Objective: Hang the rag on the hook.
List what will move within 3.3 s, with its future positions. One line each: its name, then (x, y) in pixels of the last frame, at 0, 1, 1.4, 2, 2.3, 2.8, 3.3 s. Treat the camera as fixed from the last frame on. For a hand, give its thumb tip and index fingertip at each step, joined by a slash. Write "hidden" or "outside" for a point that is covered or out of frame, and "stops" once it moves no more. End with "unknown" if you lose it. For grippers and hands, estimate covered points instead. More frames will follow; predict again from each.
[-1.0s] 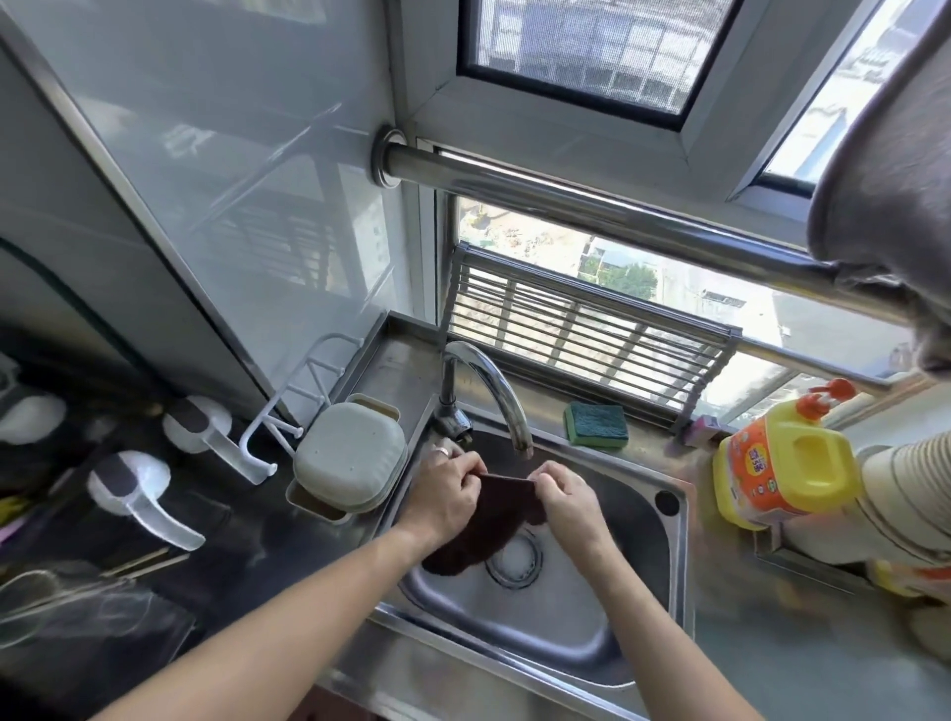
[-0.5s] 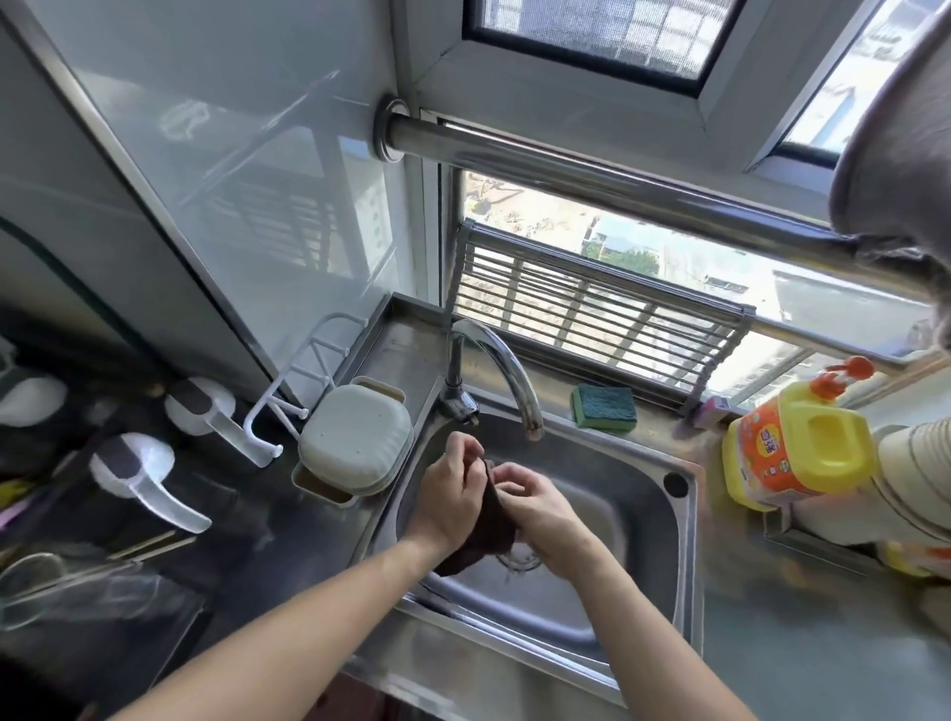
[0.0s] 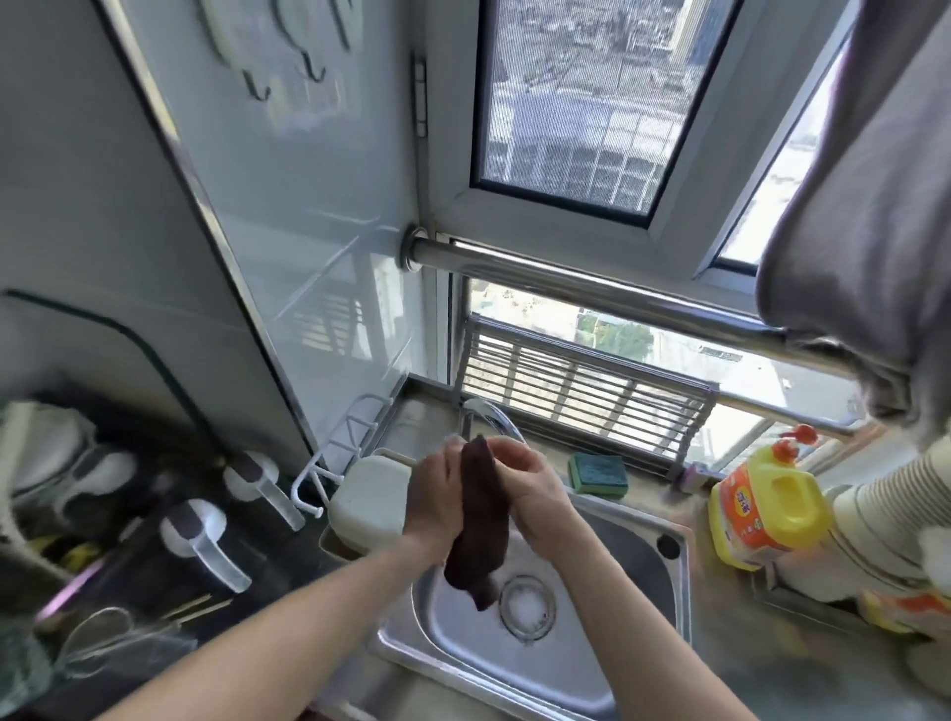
dark brown rag: (480, 520) (298, 119) (265, 98) (263, 127) (263, 116) (305, 183) (317, 231)
left hand: (454, 440)/(468, 468) (283, 129)/(277, 134) (246, 100)/(260, 123) (246, 131)/(253, 148) (251, 138)/(252, 153) (286, 195)/(288, 198) (352, 307)/(324, 311)
right hand: (474, 454)/(467, 453) (306, 94)/(300, 82) (287, 91)/(269, 105) (273, 104)/(288, 127) (269, 133)/(283, 109) (306, 210)/(325, 208) (385, 329)/(394, 323)

